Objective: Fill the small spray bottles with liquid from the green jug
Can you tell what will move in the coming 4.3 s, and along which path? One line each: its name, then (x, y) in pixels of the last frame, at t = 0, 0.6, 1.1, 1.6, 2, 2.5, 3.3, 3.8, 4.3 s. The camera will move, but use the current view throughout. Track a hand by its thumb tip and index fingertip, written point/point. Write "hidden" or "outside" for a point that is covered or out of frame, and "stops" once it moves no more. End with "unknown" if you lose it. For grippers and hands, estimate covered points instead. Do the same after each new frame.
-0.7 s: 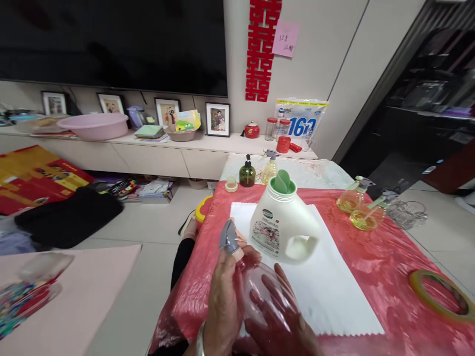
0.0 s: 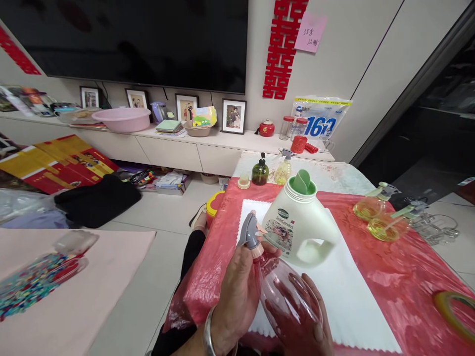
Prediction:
pink spray bottle: (284, 293) (286, 293) (283, 292) (281, 292) (280, 294) (279, 294) (275, 294) (266, 289) (268, 281)
left hand: (251, 244)/(264, 247) (258, 249)/(262, 248) (260, 251)/(259, 253) (260, 250)/(260, 247) (256, 247)/(258, 256) (259, 247)/(261, 238) (249, 250)/(254, 244) (243, 244)/(246, 236) (240, 242)/(243, 236)
right hand: (319, 316)/(304, 279) (268, 327)/(286, 284) (268, 330)/(282, 291) (259, 338)/(263, 308) (257, 338)/(259, 308) (274, 334)/(280, 294) (301, 327)/(289, 274) (289, 317)/(280, 280) (293, 302)/(283, 276)

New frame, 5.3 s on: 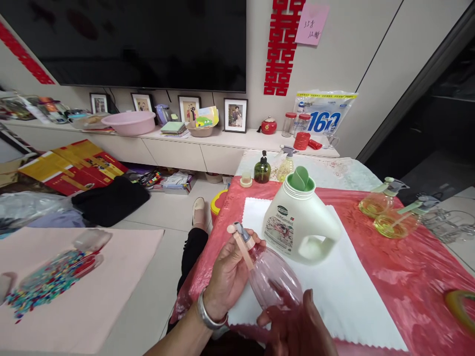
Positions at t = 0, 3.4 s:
pink spray bottle: (271, 279) (276, 176)
left hand: (249, 242)/(250, 238) (254, 214)/(254, 209)
right hand: (302, 285)/(271, 280) (368, 261)/(364, 264)

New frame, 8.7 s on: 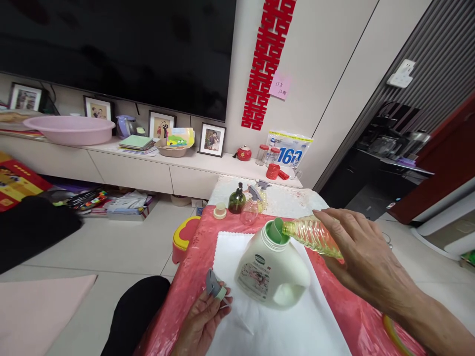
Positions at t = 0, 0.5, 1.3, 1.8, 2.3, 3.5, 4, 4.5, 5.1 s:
ribbed yellow bottle: (315, 234) (316, 232) (317, 229) (317, 227) (317, 225) (320, 218) (320, 223) (325, 344) (296, 355)
right hand: (337, 247)/(317, 216) (339, 241)/(319, 215) (343, 238)/(321, 212) (344, 231)/(322, 209) (342, 224)/(319, 206) (332, 221)/(308, 211) (342, 225)/(317, 209) outside/(323, 308) outside/(299, 324)

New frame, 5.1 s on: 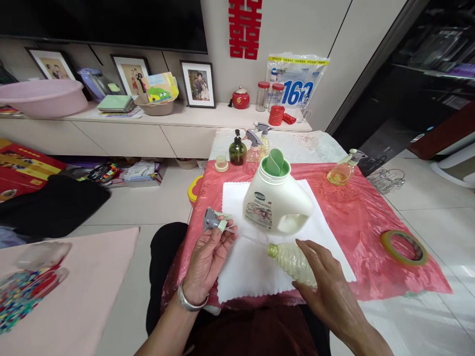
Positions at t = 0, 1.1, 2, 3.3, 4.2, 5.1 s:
ribbed yellow bottle: (295, 263) (280, 264) (277, 276) (268, 267) (266, 262) (268, 262)
grey and green spray head: (215, 221) (238, 233) (241, 236) (229, 229) (223, 228) (224, 232)
left hand: (221, 228)/(224, 222) (246, 244)/(247, 233) (247, 253)/(252, 241) (235, 244)/(235, 247) (230, 242)/(230, 247) (232, 243)/(232, 236)
right hand: (304, 275)/(299, 244) (285, 280)/(284, 243) (292, 274)/(278, 250) (295, 293)/(283, 244) (294, 275)/(273, 258) (289, 281)/(281, 247)

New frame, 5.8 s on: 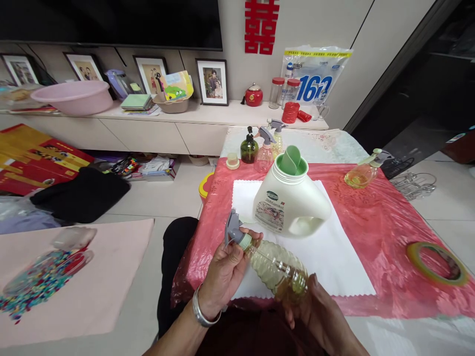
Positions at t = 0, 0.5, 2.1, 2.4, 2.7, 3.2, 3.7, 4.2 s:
ribbed yellow bottle: (280, 271) (279, 268) hidden (351, 176) (297, 152) (279, 159) (247, 161) (244, 161)
grey and green spray head: (236, 231) (237, 231) hidden (426, 146) (324, 130) (294, 135) (260, 143) (252, 143)
left hand: (244, 246)/(243, 250) (246, 247)/(246, 241) (260, 249)/(268, 239) (244, 232)/(246, 222) (243, 234)/(248, 224) (243, 236)/(248, 225) (240, 237)/(247, 225) (239, 238)/(247, 226)

